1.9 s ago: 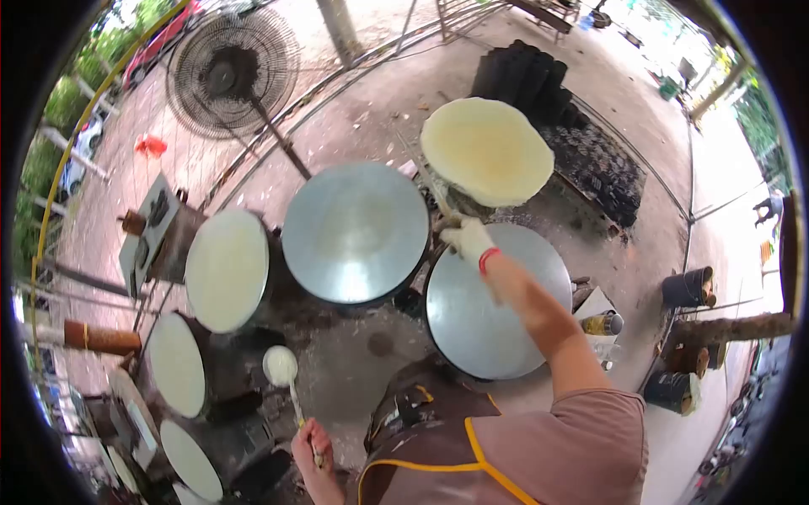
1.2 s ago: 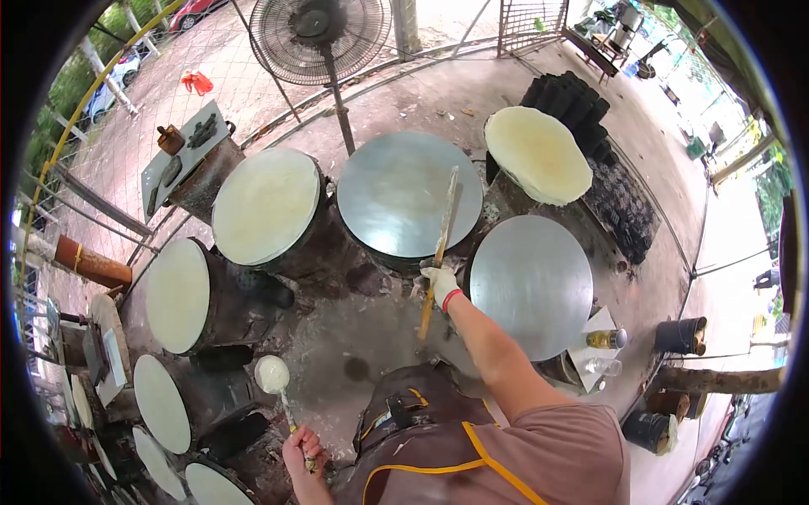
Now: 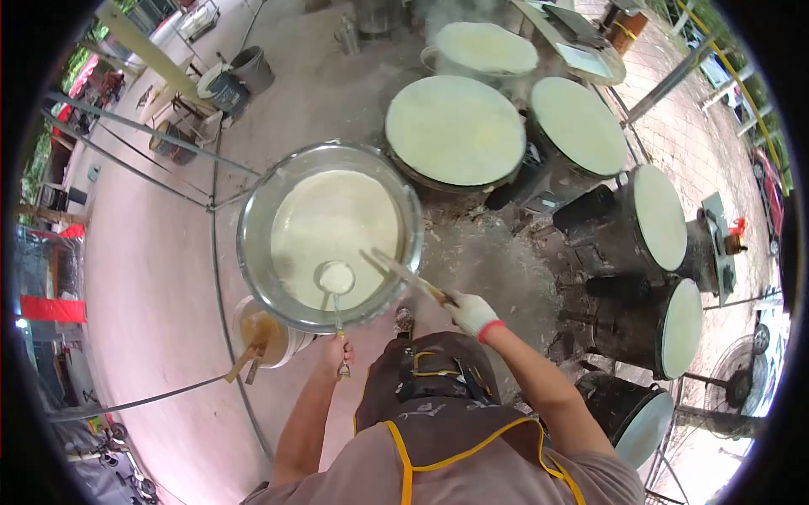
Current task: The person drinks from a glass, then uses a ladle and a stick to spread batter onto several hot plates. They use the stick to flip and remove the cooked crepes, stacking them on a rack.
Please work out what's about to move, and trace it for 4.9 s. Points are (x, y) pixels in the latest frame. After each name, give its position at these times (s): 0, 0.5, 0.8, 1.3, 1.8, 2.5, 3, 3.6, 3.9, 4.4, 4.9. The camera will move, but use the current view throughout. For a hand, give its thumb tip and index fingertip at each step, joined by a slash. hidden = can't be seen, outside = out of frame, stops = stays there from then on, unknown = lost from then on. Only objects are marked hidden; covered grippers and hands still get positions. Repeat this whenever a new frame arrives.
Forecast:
long metal ladle: (338, 312) (350, 286) (295, 202) (268, 147) (566, 371) outside outside outside (593, 504) (596, 491) (616, 482)
flat wooden spreading stick: (430, 290) (375, 276) (342, 224) (345, 148) (549, 405) outside outside outside outside outside outside
left hand: (347, 337)/(346, 340) (358, 304)/(354, 313) (302, 231)/(300, 249) (276, 195)/(274, 196) (542, 380)/(533, 382) outside outside (589, 492)/(594, 493) (606, 478)/(606, 489) (610, 463)/(611, 476) (599, 479)/(601, 477)
right hand: (448, 303)/(448, 295) (378, 278)/(391, 292) (342, 223)/(338, 229) (361, 173)/(357, 166) (539, 429)/(547, 414) outside outside outside outside outside outside

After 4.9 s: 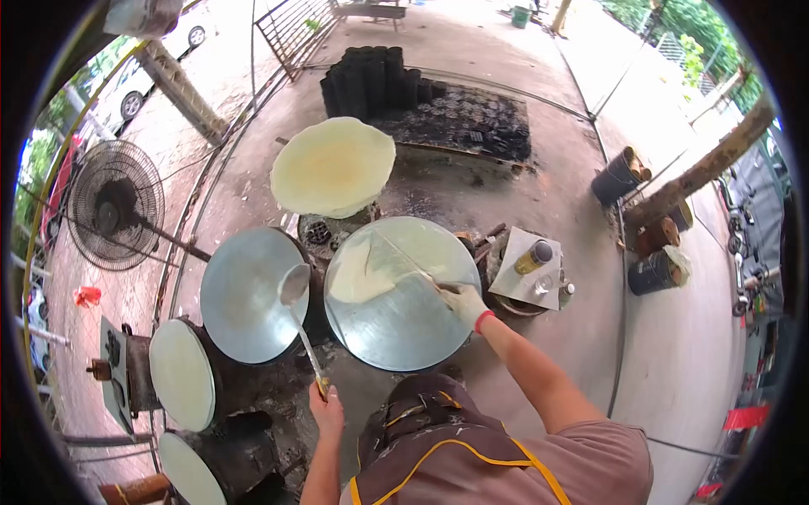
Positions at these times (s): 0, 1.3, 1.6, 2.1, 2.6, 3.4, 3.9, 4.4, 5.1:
long metal ladle: (303, 335) (385, 393) (383, 394) (288, 436) (279, 477) (357, 481) (417, 464) (397, 455) (407, 434)
flat wooden spreading stick: (432, 283) (435, 318) (445, 332) (368, 390) (395, 392) (454, 400) (496, 362) (493, 344) (476, 317)
left hand: (332, 388)/(328, 380) (407, 446)/(392, 437) (398, 446)/(385, 436) (322, 480)/(317, 470) outside/(305, 499) outside (436, 495)/(438, 492) (412, 488)/(415, 484) (417, 466)/(419, 464)
right hand: (433, 296)/(430, 293) (447, 318)/(446, 322) (459, 337)/(454, 332) (367, 397)/(364, 396) (387, 394)/(387, 390) (461, 407)/(460, 401) (504, 372)/(503, 368) (487, 350)/(483, 339) (477, 323)/(473, 317)

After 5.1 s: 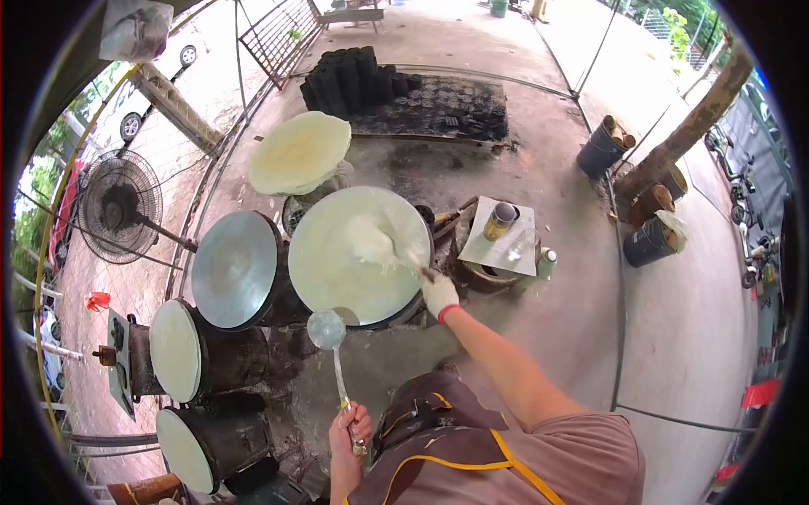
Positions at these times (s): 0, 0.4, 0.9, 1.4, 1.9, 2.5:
long metal ladle: (339, 372) (349, 373) (333, 336) (323, 329) (223, 322) (220, 251)
flat wooden spreading stick: (422, 269) (402, 264) (437, 284) (428, 289) (374, 272) (261, 279)
left hand: (349, 408)/(353, 407) (361, 409)/(365, 407) (356, 363)/(355, 367) (342, 366)/(348, 369) (238, 357)/(241, 355) (219, 285)/(216, 279)
right hand: (422, 274)/(422, 271) (401, 268)/(398, 262) (434, 291)/(430, 288) (418, 293)/(414, 289) (376, 280)/(375, 280) (259, 290)/(266, 282)

